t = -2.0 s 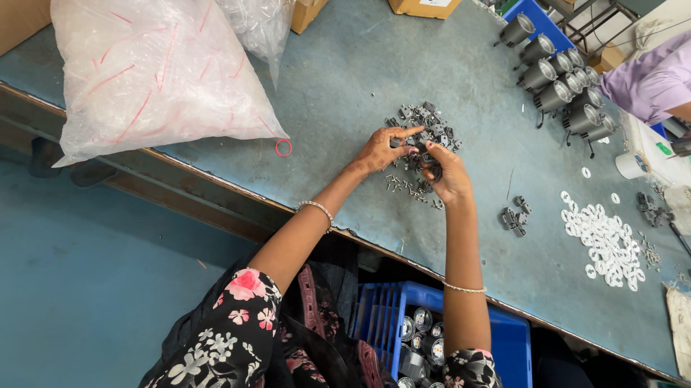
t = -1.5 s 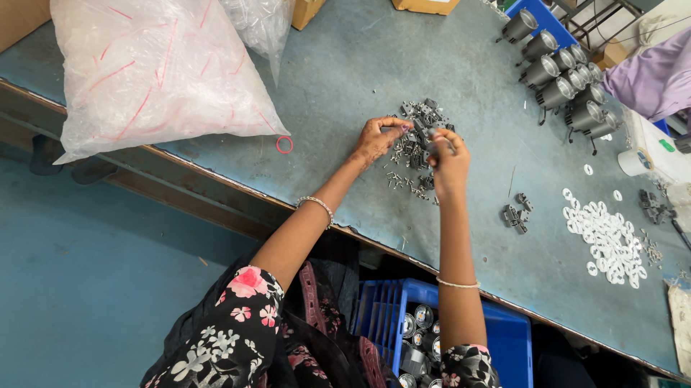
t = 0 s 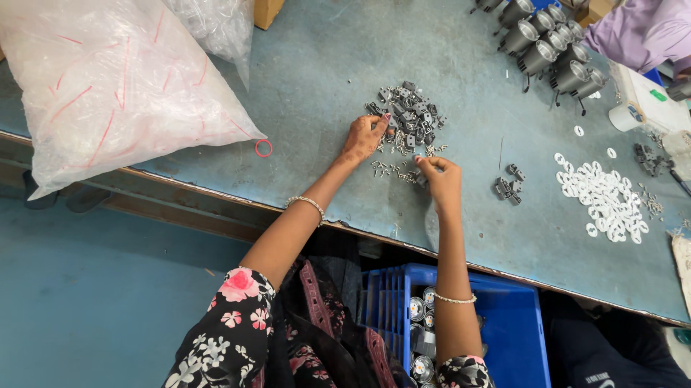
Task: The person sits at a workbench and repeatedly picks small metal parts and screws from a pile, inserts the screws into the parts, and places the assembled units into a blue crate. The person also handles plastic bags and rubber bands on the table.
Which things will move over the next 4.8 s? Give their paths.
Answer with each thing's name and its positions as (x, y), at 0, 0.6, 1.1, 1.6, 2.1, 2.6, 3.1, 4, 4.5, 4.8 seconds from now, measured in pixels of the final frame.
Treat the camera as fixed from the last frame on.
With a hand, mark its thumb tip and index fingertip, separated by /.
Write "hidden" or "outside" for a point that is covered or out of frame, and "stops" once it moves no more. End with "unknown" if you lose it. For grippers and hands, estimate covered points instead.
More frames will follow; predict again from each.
pile of grey plastic parts and screws: (410, 116) (410, 116) (410, 116) (410, 116) (410, 116) (410, 116) (410, 116) (410, 116) (368, 105) (372, 126)
handful of grey plastic parts: (425, 179) (435, 172) (420, 163) (427, 165) (504, 208) (497, 190) stops
left hand: (389, 118)/(388, 130) (396, 120)/(390, 133) (407, 139)/(396, 148) (420, 140)/(431, 142) (512, 171)/(517, 175) (463, 147)/(471, 142) (326, 138)/(326, 131) (323, 143)/(323, 136) (356, 113)/(347, 76) (352, 129)/(358, 105)
right hand: (419, 159)/(420, 166) (443, 151)/(425, 151) (416, 135)/(411, 139) (455, 158)/(442, 153) (554, 213)/(542, 199) (579, 214)/(563, 200) (541, 211)/(532, 214) (445, 111)/(448, 105) (380, 90)/(378, 82) (381, 97)/(378, 91)

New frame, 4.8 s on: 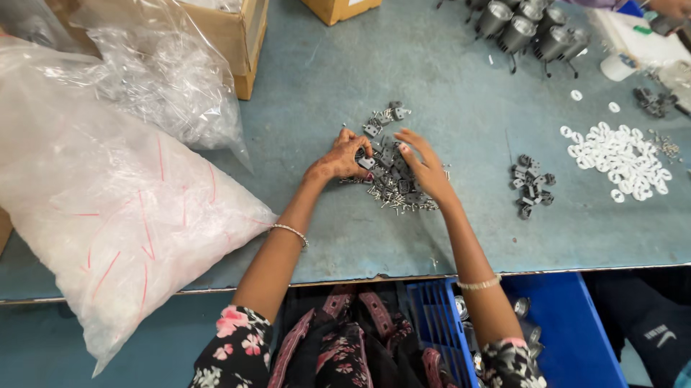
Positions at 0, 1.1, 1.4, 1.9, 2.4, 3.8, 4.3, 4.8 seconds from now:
handful of grey plastic parts: hidden (380, 152) (382, 153) (384, 156) hidden hidden (397, 163) (382, 150)
left hand: (372, 180)/(372, 153) (387, 160)/(380, 145) (387, 165)/(387, 146) (390, 169)/(388, 154) (394, 183)/(387, 182) (404, 167)/(405, 168) (396, 173)/(409, 160) (392, 144)/(402, 144)
right hand: (401, 151)/(394, 141) (394, 226)/(399, 224) (406, 214)/(407, 201) (386, 195)/(391, 182) (392, 188)/(398, 176) (423, 192)/(424, 173) (445, 188)/(430, 179) (436, 196)/(431, 185)

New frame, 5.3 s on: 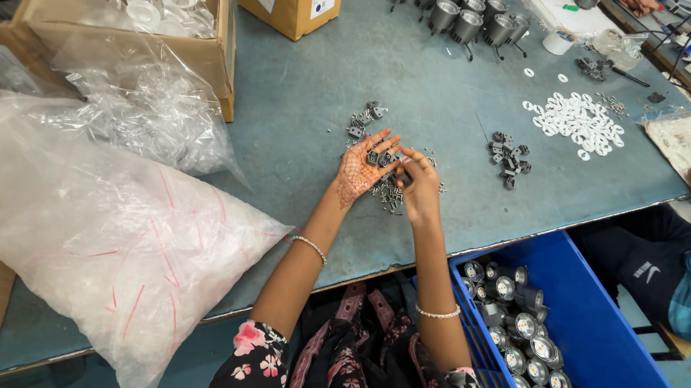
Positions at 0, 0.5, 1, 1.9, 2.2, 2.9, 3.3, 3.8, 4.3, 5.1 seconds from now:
handful of grey plastic parts: (379, 158) (371, 151) (349, 145) hidden hidden (359, 167) (363, 163) (366, 154) (368, 151) (423, 171)
left hand: (368, 136)/(388, 131) (354, 135)/(376, 133) (346, 128)/(352, 135) (360, 163)/(354, 157) (360, 167)/(354, 158) (375, 147)/(370, 156) (375, 144)/(378, 150) (373, 135)/(387, 143) (357, 130)/(384, 125) (428, 148)/(425, 126)
right hand: (407, 158)/(403, 148) (364, 143)/(363, 133) (400, 158)/(402, 146) (415, 158)/(410, 151) (395, 181)/(403, 166) (407, 176)/(400, 164) (401, 177)/(404, 163) (402, 181)/(401, 168) (416, 158)/(408, 159) (442, 168)/(436, 148)

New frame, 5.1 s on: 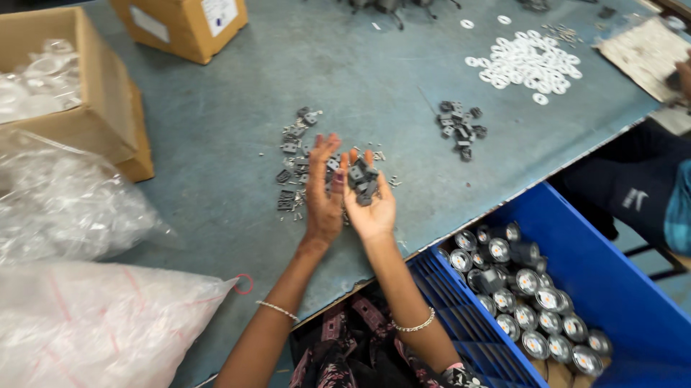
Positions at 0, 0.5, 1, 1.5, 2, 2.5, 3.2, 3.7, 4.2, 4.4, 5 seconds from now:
pile of grey plastic parts and screws: (302, 172) (302, 172) (302, 172) (292, 181) (272, 187) (283, 174) stops
handful of grey plastic parts: (363, 180) (481, 153) (464, 140) (445, 125) stops
left hand: (341, 174)/(337, 143) (257, 157)/(266, 152) (272, 161)/(254, 155) (286, 179)/(266, 158) (282, 175)/(270, 159) (282, 178)/(274, 162) (265, 178)/(271, 160) (273, 167)/(266, 156) (301, 170)/(286, 170) (297, 172)/(279, 165) (287, 163)/(279, 168)
right hand: (383, 170)/(371, 151) (512, 141)/(503, 128) (444, 99)/(448, 89) (298, 130)/(278, 119) (299, 136)/(289, 129) (316, 129)/(314, 130) (316, 141)/(318, 137) (313, 139)/(313, 136) (306, 133)/(308, 142) (307, 163)/(298, 153) (291, 163)/(282, 158)

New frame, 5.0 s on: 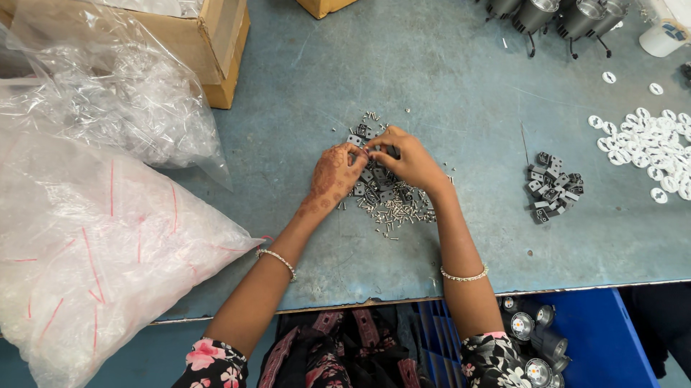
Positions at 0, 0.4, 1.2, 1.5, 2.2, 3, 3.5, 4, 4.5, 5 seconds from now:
handful of grey plastic parts: hidden (356, 149) hidden hidden (344, 159) (363, 157) (336, 154) (348, 160) (344, 153) (312, 142)
left hand: (369, 153)/(358, 154) (366, 151)/(355, 145) (358, 143)/(357, 148) (362, 152)/(356, 148) (343, 133)/(351, 152) (374, 158)/(369, 144) (330, 132)/(347, 140) (340, 132)/(357, 146) (332, 133)/(346, 136) (302, 125)/(316, 120)
right hand: (374, 157)/(367, 147) (372, 145)/(370, 147) (367, 157)/(365, 134) (372, 156)/(369, 133) (376, 144)/(377, 145) (372, 143)/(379, 160) (360, 181)/(372, 172) (380, 149)/(374, 153) (363, 159)/(351, 144) (346, 176)/(338, 157)

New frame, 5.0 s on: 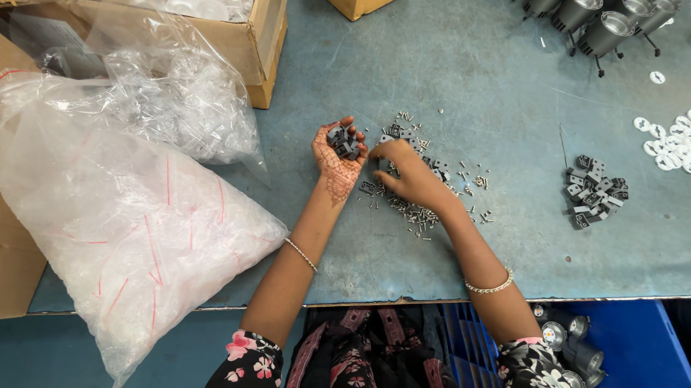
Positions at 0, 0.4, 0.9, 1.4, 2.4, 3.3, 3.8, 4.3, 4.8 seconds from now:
handful of grey plastic parts: (343, 141) (343, 141) (358, 145) (365, 153) (352, 146) (360, 145) stops
left hand: (335, 125)/(348, 120) (334, 123)/(345, 123) (347, 129)/(360, 127) (356, 136)/(369, 132) (343, 129)/(353, 128) (349, 128)/(358, 128) stops
right hand: (379, 175)/(371, 156) (373, 184)/(372, 175) (441, 122)/(414, 115) (416, 129)/(410, 119) (433, 123)/(420, 127) (395, 156)/(393, 149) (411, 126)/(405, 123) (407, 142)/(412, 130) (428, 134)/(430, 139)

